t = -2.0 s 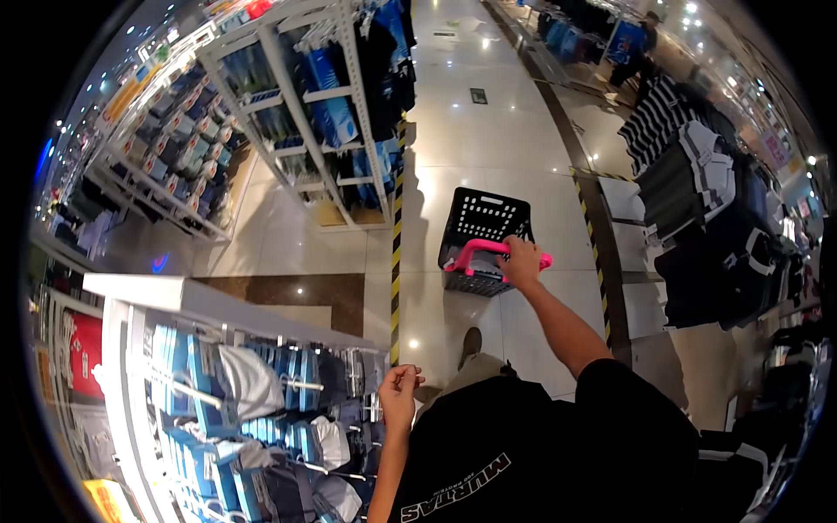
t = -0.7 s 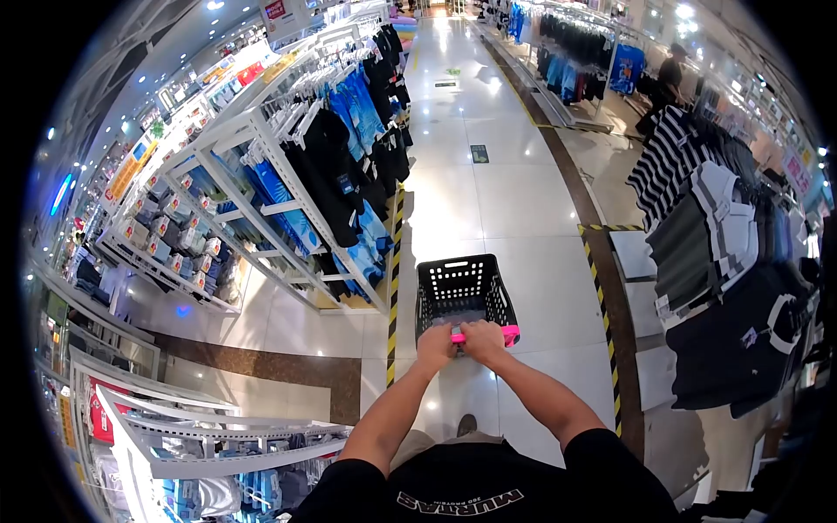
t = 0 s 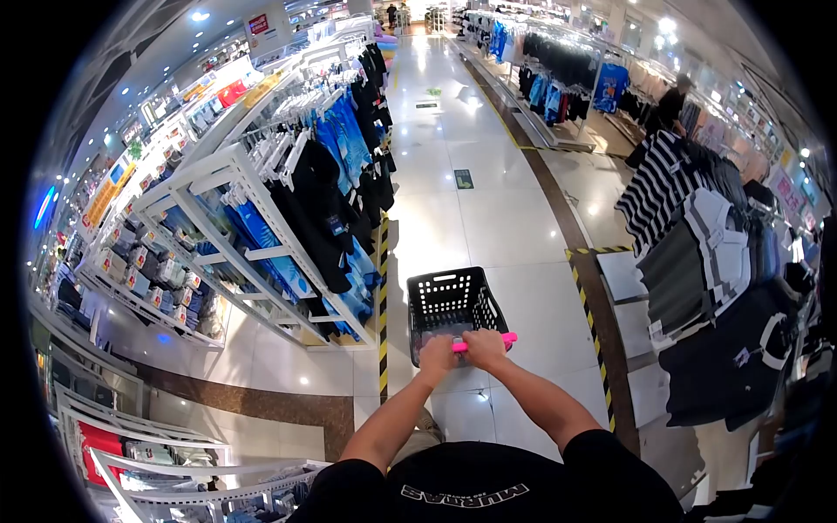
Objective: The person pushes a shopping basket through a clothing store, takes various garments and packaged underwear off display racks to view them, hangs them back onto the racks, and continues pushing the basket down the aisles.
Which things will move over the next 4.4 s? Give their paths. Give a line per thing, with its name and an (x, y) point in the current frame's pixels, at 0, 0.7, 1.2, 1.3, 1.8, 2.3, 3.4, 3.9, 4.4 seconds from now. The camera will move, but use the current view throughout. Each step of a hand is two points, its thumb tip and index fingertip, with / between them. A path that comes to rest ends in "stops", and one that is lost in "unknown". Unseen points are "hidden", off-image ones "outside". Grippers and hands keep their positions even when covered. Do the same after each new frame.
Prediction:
black shopping basket with pink handle: (455, 314) (427, 266) (422, 221) (423, 213) (426, 179) (403, 177) (384, 138) (359, 102) (359, 102)
black swim trunks on white hanger: (324, 216) (324, 216) (324, 216) (324, 216) (324, 216) (324, 216) (324, 216) (324, 216) (309, 221)
left hand: (455, 352)/(450, 346) (442, 305)/(441, 296) (434, 261)/(433, 253) (432, 251)/(432, 244) (422, 221)/(417, 210) (376, 254)/(368, 259) (335, 270)/(338, 272) (340, 254)/(343, 259) (345, 256)/(350, 262)
right hand: (463, 350)/(468, 343) (454, 301)/(459, 297) (445, 255)/(450, 254) (443, 245)/(448, 244) (432, 216)/(436, 214) (425, 195)/(427, 192) (381, 152)/(384, 142) (297, 152)/(293, 134) (291, 145)/(296, 141)

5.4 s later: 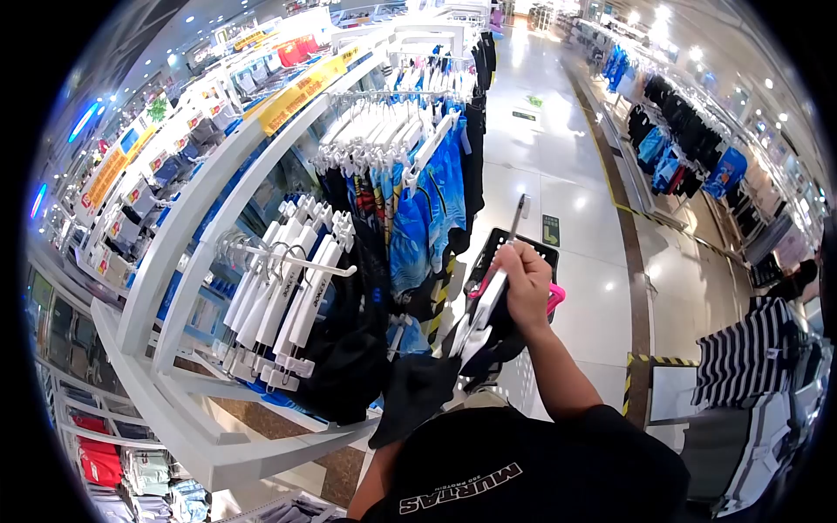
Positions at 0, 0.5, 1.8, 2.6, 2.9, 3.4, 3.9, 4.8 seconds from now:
black swim trunks on white hanger: (451, 360) (507, 330) (526, 323) (533, 327) (534, 326) (484, 327) (465, 315) (361, 363)
left hand: (429, 378)/(426, 372) (429, 394)/(412, 375) (513, 422)/(510, 409) (521, 429)/(514, 412) (519, 422)/(514, 410) (418, 360)/(426, 364) (425, 369)/(423, 364) (415, 397)/(410, 394)
right hand: (503, 250)/(497, 266) (551, 251)/(558, 267) (569, 224)/(558, 235) (556, 221)/(548, 236) (561, 222)/(554, 237) (555, 216)/(543, 234) (520, 226)/(522, 235) (354, 311)/(349, 293)

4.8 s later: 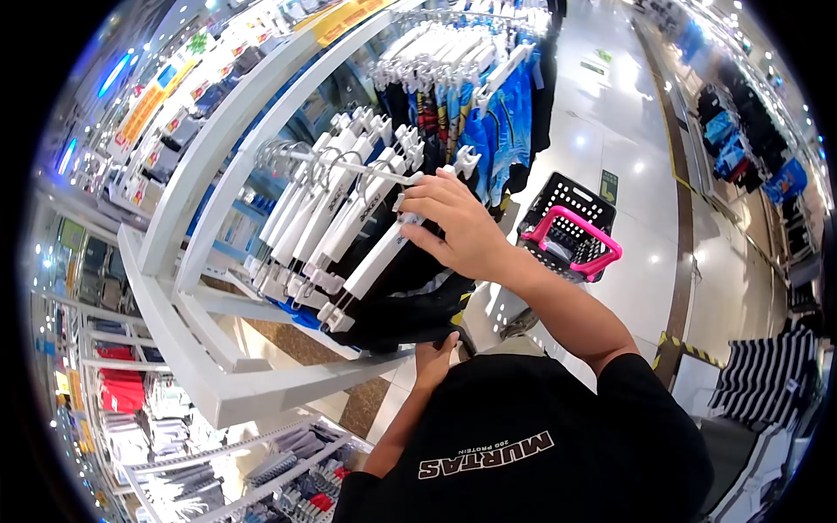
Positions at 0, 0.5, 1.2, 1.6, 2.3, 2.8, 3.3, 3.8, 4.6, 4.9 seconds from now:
black shopping basket with pink handle: (566, 230) (570, 220) (603, 191) (622, 177) (629, 158) (676, 117) stops
black swim trunks on white hanger: (405, 290) (425, 265) stops
blue leaf-print swim shorts on hanger: (507, 120) (507, 120) (507, 120) (514, 116) (541, 143) (592, 214) (584, 228) (592, 184) (590, 174) (634, 188)
left hand: (455, 334)/(450, 330) (456, 337)/(459, 339) (531, 189)/(506, 162) (509, 114)/(484, 112) (544, 111)/(530, 106) (586, 184)/(578, 184) (584, 196)/(574, 192) (569, 225)/(564, 224) (575, 210)/(570, 207) (627, 253)/(621, 244)
right hand: (408, 230)/(405, 209) (560, 224)/(569, 202) (589, 214)/(592, 204) (599, 193)/(602, 185) (616, 157)/(623, 145) (612, 150)/(607, 144) (608, 175)/(612, 181) (657, 137)/(651, 150) (659, 145)/(647, 154) (678, 149)/(668, 143)

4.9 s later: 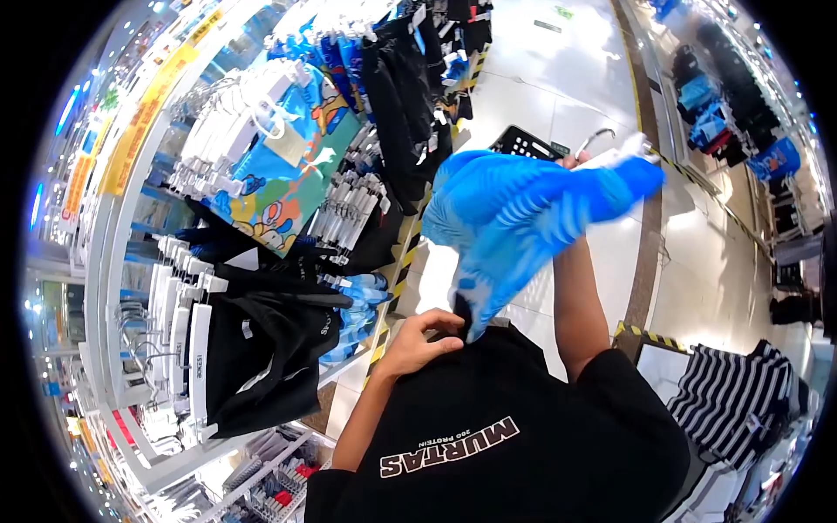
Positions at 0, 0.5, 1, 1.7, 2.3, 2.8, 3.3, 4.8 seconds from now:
black shopping basket with pink handle: (526, 148) (526, 148) (526, 148) (526, 148) (526, 148) (480, 151) (517, 120) (536, 73)
blue leaf-print swim shorts on hanger: (523, 216) (553, 253) (540, 250) (330, 228) (287, 197) (323, 178) stops
left hand: (459, 344)/(460, 326) (470, 291)/(464, 269) (470, 302)/(468, 292) (366, 303)/(361, 297) (381, 275)/(384, 271) (376, 257)/(380, 256) (414, 159)/(419, 163) outside
right hand: (590, 164)/(569, 157) (576, 137)/(564, 158) (560, 137)/(546, 157) (259, 131)/(284, 126) (270, 137)/(271, 107) (496, 174)/(508, 162) (525, 151)/(534, 149) (553, 82)/(558, 79)

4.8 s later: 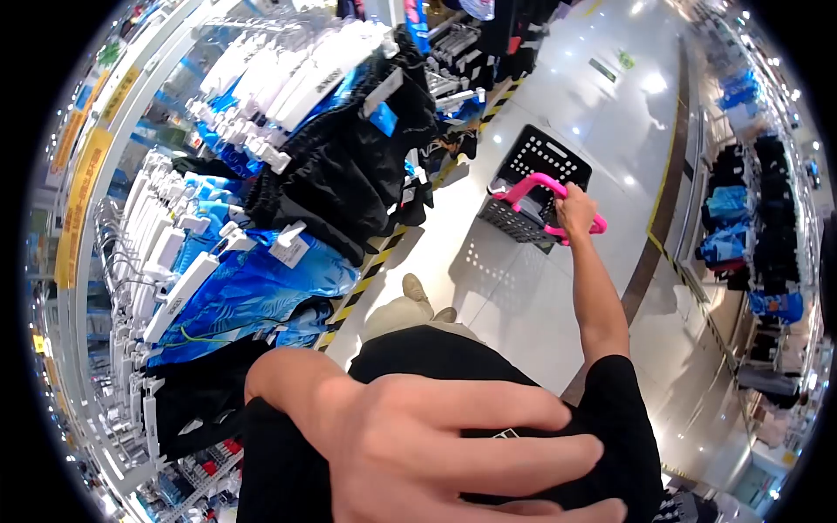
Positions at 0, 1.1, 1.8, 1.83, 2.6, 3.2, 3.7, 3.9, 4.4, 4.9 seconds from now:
black shopping basket with pink handle: (538, 187) (305, 91) stops
black elastic-waist shorts on hanger: (343, 163) (331, 160) (433, 198) (434, 200) (450, 188) (446, 170) (446, 178) (456, 212) (546, 218) (540, 231)
left hand: outside/(595, 508) (359, 231)/(361, 222) (381, 238)/(377, 227) (382, 236)/(376, 224) (366, 221)/(376, 220) (333, 199)/(349, 201) (374, 222)/(376, 217) (392, 241)/(390, 230) (419, 214)/(410, 192) (440, 225)/(437, 234)
right hand: (558, 196)/(567, 193) (332, 87)/(318, 61) (503, 116)/(518, 104) (506, 121)/(521, 108) (511, 153)/(524, 139) (520, 151)/(533, 136) (515, 150)/(523, 139) (559, 135)/(548, 160) (593, 92)/(577, 131) (570, 82)/(561, 128)

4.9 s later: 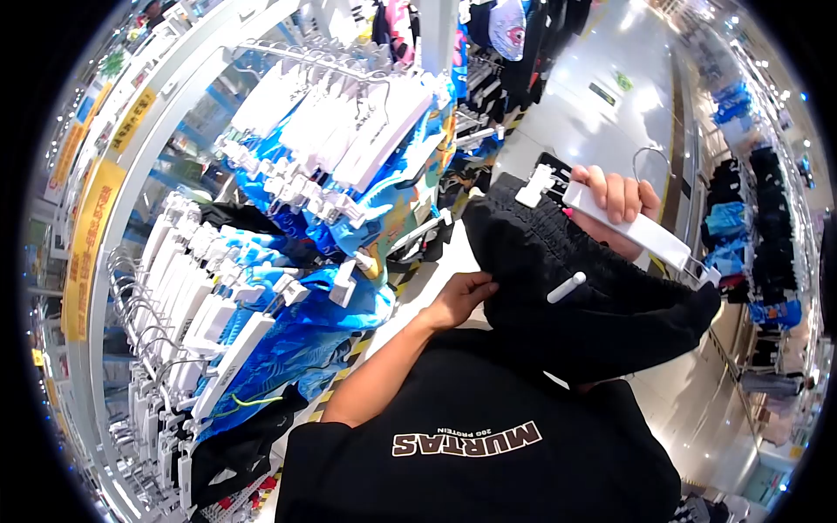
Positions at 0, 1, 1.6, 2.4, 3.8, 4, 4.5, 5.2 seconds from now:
black shopping basket with pink handle: (555, 179) (555, 179) (577, 200) (620, 166) (591, 122) (590, 115) (605, 63) (605, 63)
black elastic-waist shorts on hanger: (582, 288) (380, 237) (408, 211) stops
left hand: (497, 287)/(493, 294) (407, 310)/(404, 312) (389, 339)/(382, 345) (496, 264)/(489, 266) (481, 214)/(480, 216) (477, 200)/(479, 204) (500, 130)/(500, 130) (507, 114)/(504, 117)
right hand: (642, 179)/(634, 224) (411, 141)/(428, 132) (599, 223)/(600, 229) (616, 169)/(616, 183) (620, 112)/(622, 127) (608, 103)/(614, 105) (521, 2)/outside (534, 0)/outside

